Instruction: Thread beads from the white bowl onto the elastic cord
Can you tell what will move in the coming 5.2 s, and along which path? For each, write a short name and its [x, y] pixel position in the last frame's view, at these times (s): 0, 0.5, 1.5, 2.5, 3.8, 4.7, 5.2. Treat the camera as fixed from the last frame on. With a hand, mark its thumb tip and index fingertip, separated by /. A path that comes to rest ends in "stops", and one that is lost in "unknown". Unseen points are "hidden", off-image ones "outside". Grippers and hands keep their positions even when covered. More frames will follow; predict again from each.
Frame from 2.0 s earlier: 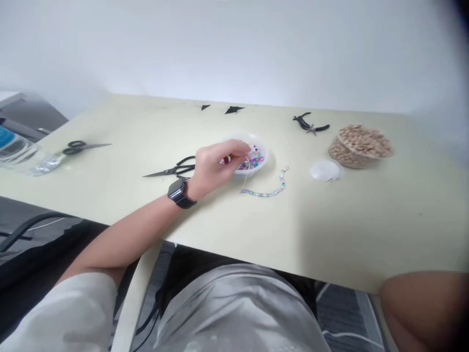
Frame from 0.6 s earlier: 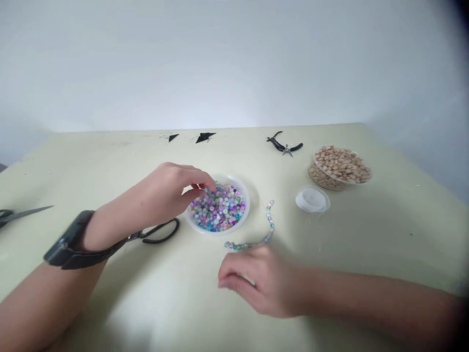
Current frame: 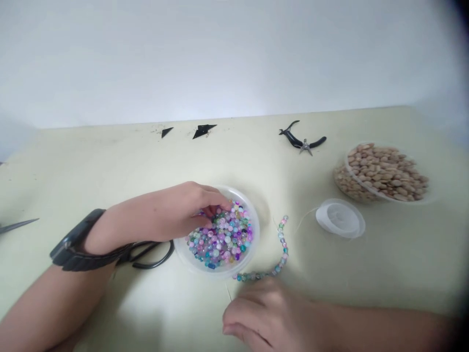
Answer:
elastic cord strung with pastel beads: [273, 273] [274, 272] [274, 273] [275, 280] [275, 286] stops
left hand: [211, 216]/[233, 216] [220, 221]/[227, 221] [211, 212]/[230, 220] [225, 225]/[232, 223] [218, 224]/[227, 225] [223, 254]/[228, 251] [216, 236]/[227, 245]
right hand: [230, 326]/[233, 329] [228, 324]/[228, 323] [229, 325]/[227, 322] [231, 335]/[230, 334] [256, 345]/[251, 346] [253, 337]/[251, 344] [252, 336]/[251, 345]

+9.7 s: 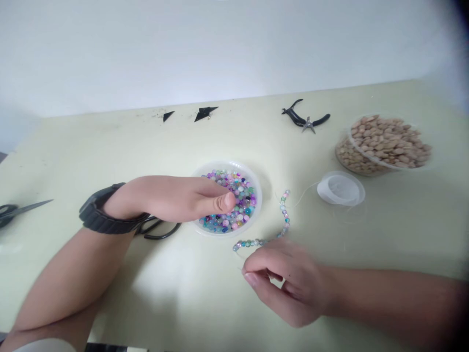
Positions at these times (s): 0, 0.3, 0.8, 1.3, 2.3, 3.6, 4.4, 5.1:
left hand: [248, 208]/[221, 220] [240, 210]/[226, 221] [206, 221]/[232, 218] [204, 220]/[235, 214] [220, 203]/[242, 197] [195, 228]/[179, 231] [201, 220]/[196, 231] [200, 219]/[187, 229]

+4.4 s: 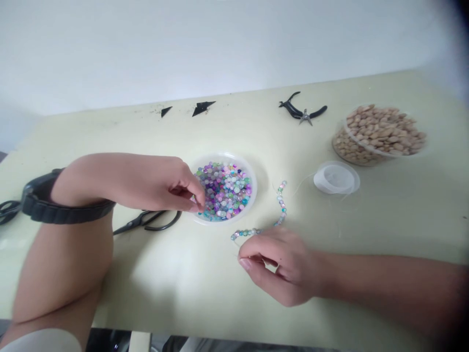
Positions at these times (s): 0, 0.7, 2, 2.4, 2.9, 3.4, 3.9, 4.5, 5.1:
elastic cord strung with pastel beads: [273, 225] [273, 225] [283, 233] [280, 242] [273, 257] [274, 263] stops
small teal bead: hidden [197, 212] [197, 282] [201, 264] [213, 269] [214, 272] [221, 273] [225, 279] [227, 281]
left hand: [197, 209]/[192, 220] [196, 208]/[183, 218] [197, 286]/[194, 289] [199, 263]/[205, 265] [213, 272]/[216, 265] [215, 277]/[219, 268] [222, 277]/[226, 270] [225, 288]/[229, 277] [227, 289]/[231, 279]
right hand: [248, 263]/[248, 270] [246, 265]/[248, 270] [227, 254]/[232, 257] [233, 259]/[242, 270] [236, 274]/[245, 288] [238, 281]/[246, 297] [240, 286]/[254, 306] stops

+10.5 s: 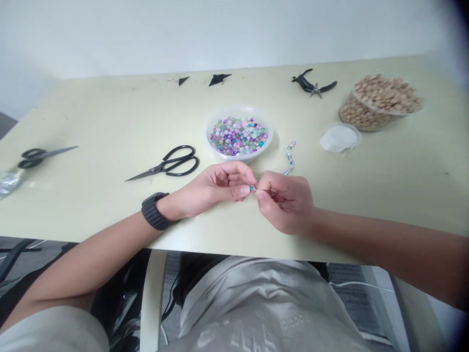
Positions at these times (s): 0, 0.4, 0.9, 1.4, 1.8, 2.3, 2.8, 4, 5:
elastic cord strung with pastel beads: [287, 172] [287, 172] [287, 172] [287, 171] [289, 169] [289, 168] [288, 168] [265, 179] [297, 171]
left hand: [252, 190]/[255, 187] [253, 193]/[254, 187] [251, 191]/[252, 183] [249, 191]/[249, 183] [247, 191]/[248, 182] [245, 189]/[251, 181] [241, 192]/[250, 185] [215, 151]/[205, 155] [225, 187]/[241, 190]
right hand: [259, 193]/[272, 204] [257, 193]/[270, 206] [258, 193]/[269, 205] [257, 192]/[266, 205] [255, 189]/[261, 203] [251, 188]/[254, 202] [249, 189]/[252, 204] [274, 154]/[257, 167] [244, 186]/[241, 180]

